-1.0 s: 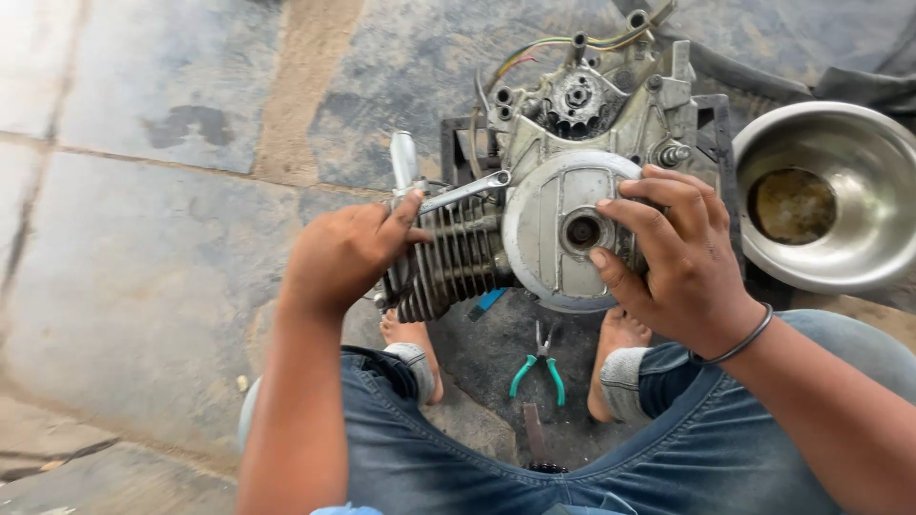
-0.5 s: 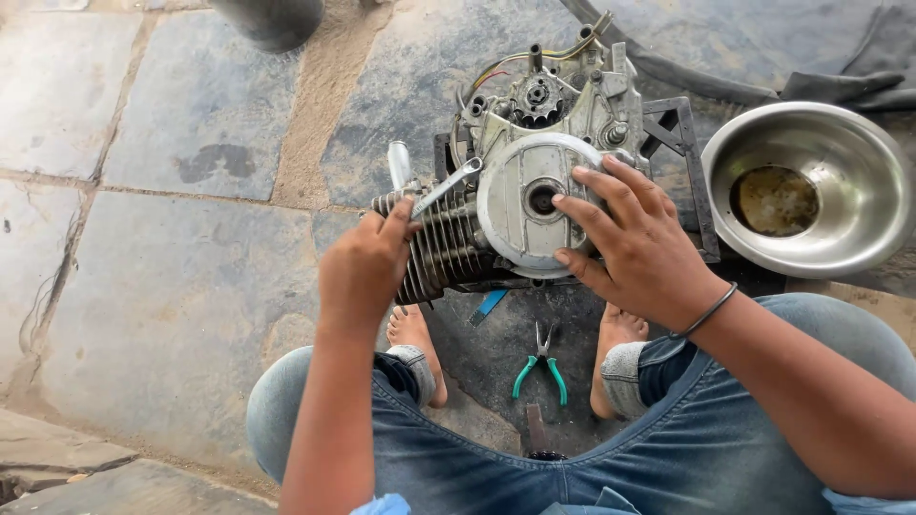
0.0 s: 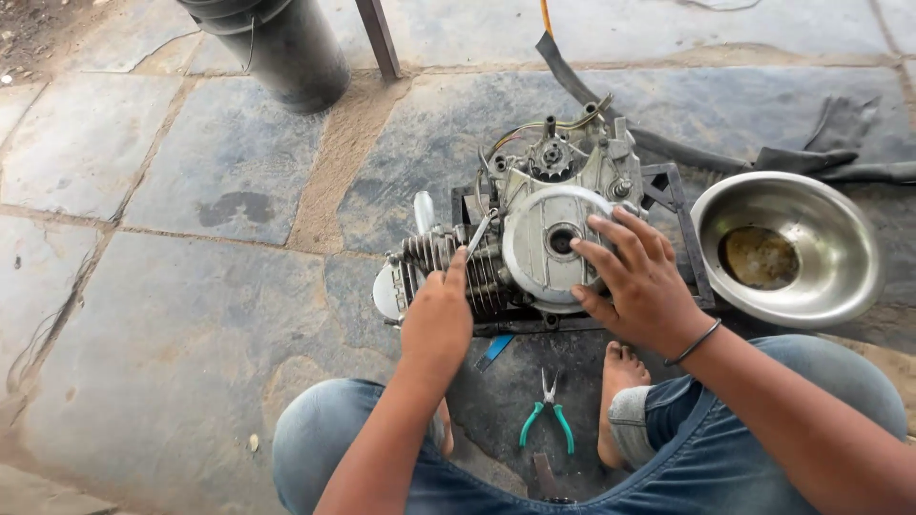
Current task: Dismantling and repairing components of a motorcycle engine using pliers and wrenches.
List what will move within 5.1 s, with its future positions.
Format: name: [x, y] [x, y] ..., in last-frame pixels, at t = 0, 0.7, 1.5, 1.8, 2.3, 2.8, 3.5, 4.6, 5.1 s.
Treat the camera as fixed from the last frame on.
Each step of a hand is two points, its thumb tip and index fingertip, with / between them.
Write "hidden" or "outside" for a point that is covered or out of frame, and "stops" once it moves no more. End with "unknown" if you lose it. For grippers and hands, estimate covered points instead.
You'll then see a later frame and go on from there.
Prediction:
silver combination wrench: [474, 240] [494, 243] [495, 249] [501, 246] [504, 248] [501, 242] [492, 239] [497, 236] [489, 243]
left hand: [449, 293]/[455, 245] [462, 297]/[470, 244] [471, 306]/[474, 256] [487, 303]/[487, 258] [483, 299]/[482, 253] [471, 283]/[482, 240] [460, 254]/[457, 231] [485, 266]/[487, 227] [474, 278]/[494, 225]
right hand: [577, 289]/[577, 241] [576, 289]/[578, 251] [577, 287]/[578, 253] [579, 283]/[581, 251] [507, 257]/[517, 210] [505, 254]/[528, 219] stops

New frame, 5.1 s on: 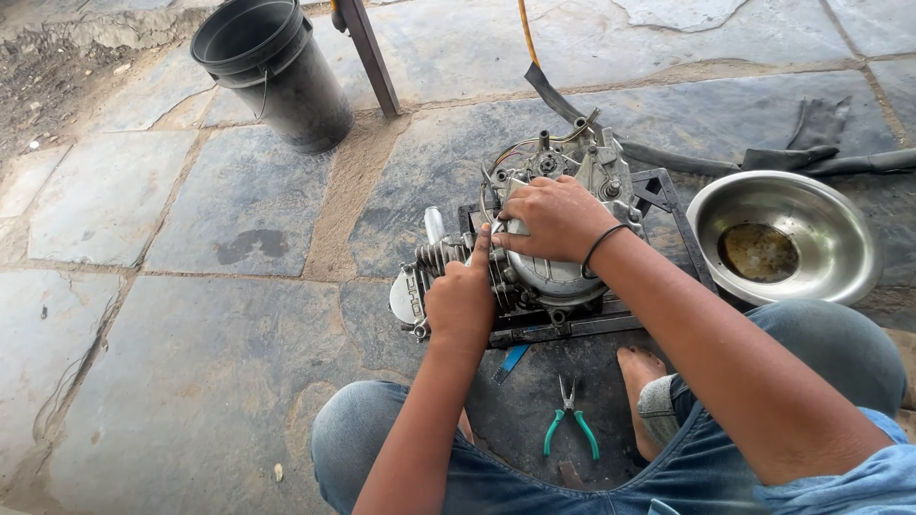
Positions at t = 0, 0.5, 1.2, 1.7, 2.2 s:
left hand: [473, 278]/[487, 226] [478, 264]/[462, 241] [479, 259]/[469, 278] [479, 259]/[473, 267] [480, 264]/[475, 269]

